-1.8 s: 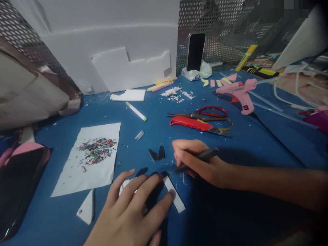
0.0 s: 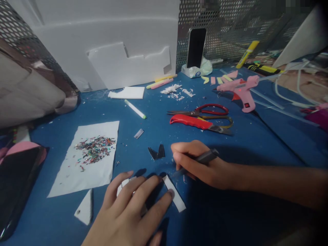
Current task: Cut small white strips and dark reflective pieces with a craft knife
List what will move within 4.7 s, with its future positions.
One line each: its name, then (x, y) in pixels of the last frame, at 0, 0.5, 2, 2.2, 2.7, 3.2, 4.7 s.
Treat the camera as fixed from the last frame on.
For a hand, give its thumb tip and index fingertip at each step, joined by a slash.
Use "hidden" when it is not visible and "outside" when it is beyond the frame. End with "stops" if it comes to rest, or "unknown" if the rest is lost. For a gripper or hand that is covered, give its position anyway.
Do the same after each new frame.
black marker pen: (195, 164) (198, 167) (201, 174) (203, 176) (205, 181) (206, 183) (195, 165)
right hand: (174, 157)/(185, 173) (175, 162)/(187, 176) (177, 175)/(198, 183) (179, 180)/(199, 186) (181, 187)/(199, 191) (183, 192)/(202, 194) (173, 158)/(181, 173)

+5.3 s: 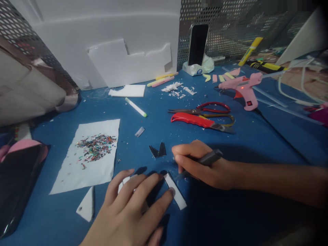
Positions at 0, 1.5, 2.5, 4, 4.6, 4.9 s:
black marker pen: (199, 165) (204, 178) (205, 178) (192, 163) (194, 159) (195, 157)
left hand: (162, 219)/(173, 193) (161, 217)/(172, 193) (161, 218)/(173, 194) outside/(192, 218) (174, 227)/(179, 216) outside/(161, 211)
right hand: (176, 159)/(187, 175) (182, 182)/(201, 189) (182, 186)/(201, 191) (170, 162)/(171, 163) (173, 155)/(173, 160) (174, 152)/(173, 158)

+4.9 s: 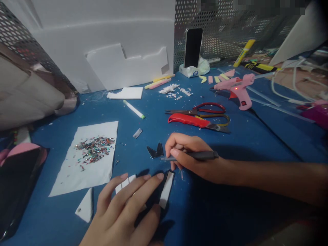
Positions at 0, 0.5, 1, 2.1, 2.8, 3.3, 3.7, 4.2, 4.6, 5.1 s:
black marker pen: (190, 156) (197, 159) (192, 158) (192, 157) (194, 158) (194, 158) (194, 156) stops
left hand: (162, 244)/(158, 210) (161, 234)/(167, 198) outside/(169, 193) outside/(168, 193) outside/(168, 192) outside/(168, 192) outside/(170, 194) outside/(169, 193) outside/(168, 193) outside/(169, 192)
right hand: (170, 152)/(169, 157) (173, 153)/(182, 168) (172, 150)/(182, 168) (172, 150)/(184, 168) (172, 148)/(185, 169) (173, 148)/(186, 169) (173, 147)/(185, 169) (173, 148)/(183, 168) stops

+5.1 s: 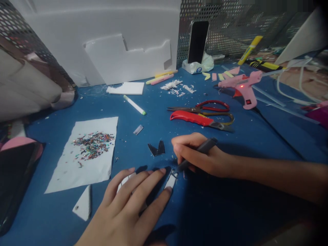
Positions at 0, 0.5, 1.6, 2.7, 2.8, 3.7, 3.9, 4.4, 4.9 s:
black marker pen: (196, 155) (196, 159) (196, 158) (194, 161) (193, 162) (195, 161) (194, 160) (196, 162) (194, 164)
left hand: outside/(170, 191) outside/(170, 191) outside/(171, 192) outside/(168, 194) (167, 245)/(168, 194) (167, 243)/(168, 193) (167, 243)/(167, 193) (166, 244)/(168, 193) (165, 240)/(167, 194)
right hand: (174, 148)/(184, 166) (173, 156)/(190, 170) (172, 156)/(186, 170) (171, 158)/(184, 170) (172, 159)/(184, 170) (169, 163)/(188, 171) (169, 162)/(187, 171) (172, 160)/(184, 169) (170, 159)/(183, 170)

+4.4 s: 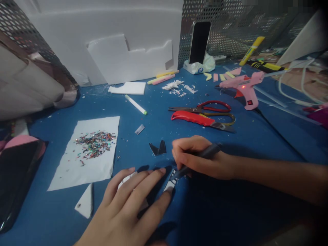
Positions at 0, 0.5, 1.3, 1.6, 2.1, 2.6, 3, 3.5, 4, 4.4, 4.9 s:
black marker pen: (197, 161) (195, 164) (200, 154) (197, 156) (197, 155) (199, 154) (195, 165) (198, 165) (198, 164) (198, 158) (191, 169)
left hand: (168, 243)/(169, 193) (167, 238)/(169, 193) (167, 241)/(169, 193) (166, 243)/(169, 194) (166, 242)/(169, 195) (165, 242)/(168, 193) (165, 241)/(169, 196) (166, 240)/(168, 194) (166, 241)/(168, 195) outside/(166, 201) (165, 241)/(167, 198)
right hand: (174, 159)/(185, 168) (172, 158)/(184, 170) (181, 140)/(188, 162) (174, 148)/(187, 166) (175, 146)/(188, 164) (178, 145)/(187, 164) (172, 160)/(185, 174) (172, 163)/(191, 175) (171, 164)/(190, 175) (178, 148)/(186, 165) (169, 165)/(186, 176)

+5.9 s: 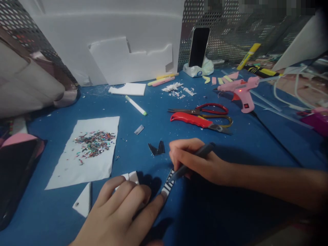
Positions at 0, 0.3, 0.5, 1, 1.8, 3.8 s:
black marker pen: (192, 162) (192, 169) (188, 169) (187, 172) (197, 164) (202, 158)
white foam strip with black markings: (168, 187) (167, 189) (165, 189) (171, 195) (173, 195) (166, 184)
left hand: (162, 244)/(165, 197) (159, 241)/(164, 200) (161, 245)/(165, 200) (161, 245)/(164, 202) (149, 224)/(170, 208) unknown
right hand: (171, 153)/(181, 172) (168, 161)/(179, 176) (165, 166)/(185, 175) (164, 166)/(181, 177) (175, 153)/(185, 170) (186, 147)/(174, 155)

